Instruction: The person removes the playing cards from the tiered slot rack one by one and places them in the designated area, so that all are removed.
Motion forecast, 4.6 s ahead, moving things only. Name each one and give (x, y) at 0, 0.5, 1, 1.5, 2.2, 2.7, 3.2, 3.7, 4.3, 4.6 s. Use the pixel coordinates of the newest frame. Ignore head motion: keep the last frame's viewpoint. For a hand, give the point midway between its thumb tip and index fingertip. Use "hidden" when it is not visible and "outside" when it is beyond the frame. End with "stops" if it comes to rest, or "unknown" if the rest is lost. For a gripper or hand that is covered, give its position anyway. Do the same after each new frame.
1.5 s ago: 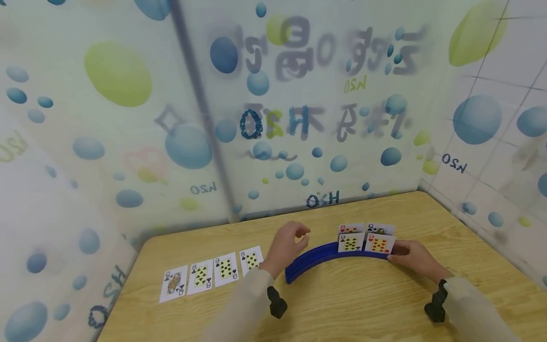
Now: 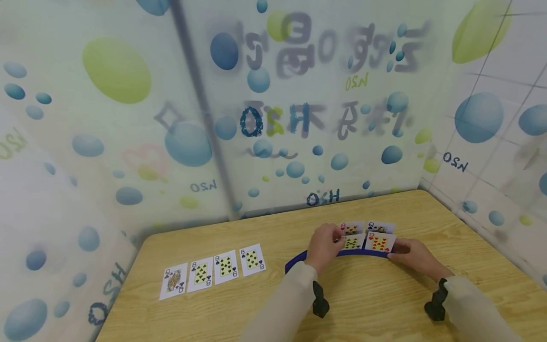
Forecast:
black clubs number playing card: (350, 243) (349, 244) (338, 240) (320, 233) (278, 242) (243, 258) (203, 282) (176, 300) (162, 322) (164, 323)
left hand: (341, 239) (340, 239) (327, 235) (309, 228) (267, 235) (231, 250) (191, 270) (164, 286) (150, 303) (152, 306)

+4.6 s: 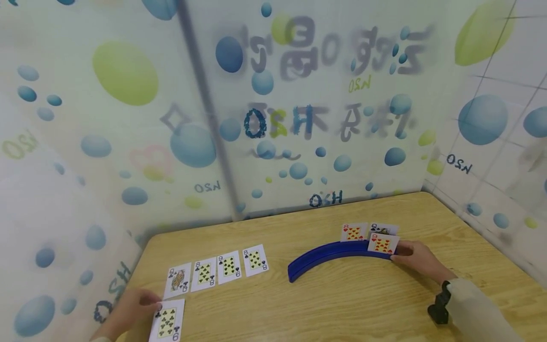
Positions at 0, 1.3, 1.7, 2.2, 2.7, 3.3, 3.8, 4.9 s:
left hand: (156, 305) (159, 307) (158, 304) (186, 277) (231, 260) (283, 247) (319, 240) (345, 228)

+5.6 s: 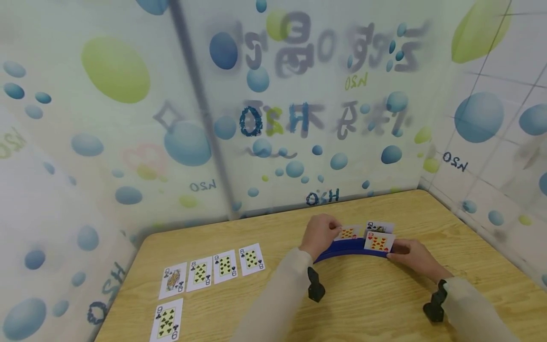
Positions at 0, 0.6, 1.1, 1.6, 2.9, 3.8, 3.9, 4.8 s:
red eight of hearts playing card: (346, 233) (336, 232) (327, 229) (309, 233) (239, 268) (206, 297) (205, 299) (199, 311)
left hand: (337, 229) (327, 227) (317, 224) (297, 227) (226, 257) (194, 284) (193, 286) (187, 298)

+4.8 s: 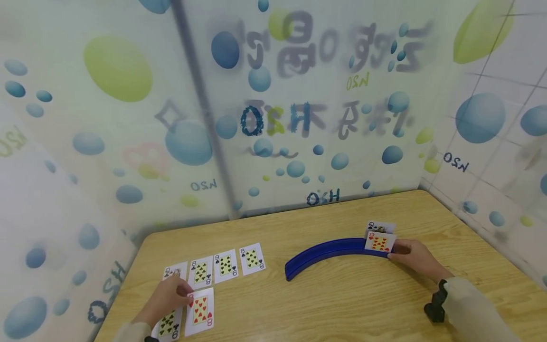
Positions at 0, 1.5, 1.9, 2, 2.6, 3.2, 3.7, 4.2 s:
left hand: (187, 298) (196, 283) (221, 270) (233, 266) (285, 251) (325, 242) (350, 237) (365, 235)

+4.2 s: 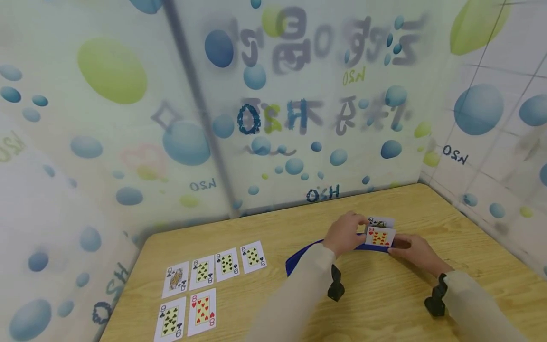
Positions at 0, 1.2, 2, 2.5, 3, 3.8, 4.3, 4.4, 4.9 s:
red nine of hearts playing card: (379, 238) (382, 243) (370, 240) (355, 241) (324, 247) (266, 258) (242, 278) (238, 282) (228, 293)
left hand: (364, 231) (369, 242) (356, 239) (341, 238) (310, 240) (254, 249) (228, 265) (224, 268) (215, 281)

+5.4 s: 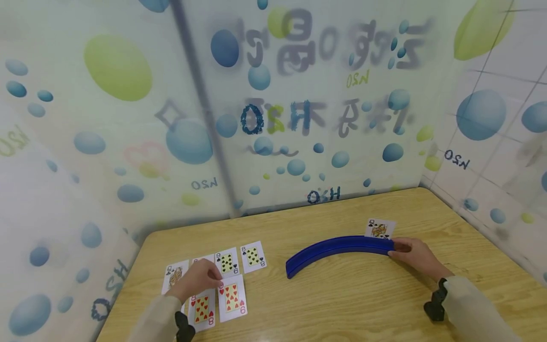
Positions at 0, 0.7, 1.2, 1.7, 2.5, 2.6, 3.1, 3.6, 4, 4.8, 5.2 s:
left hand: (217, 284) (218, 287) (218, 287) (227, 277) (277, 245) (283, 242) (316, 234) (350, 228) (362, 224) (370, 230) (371, 238)

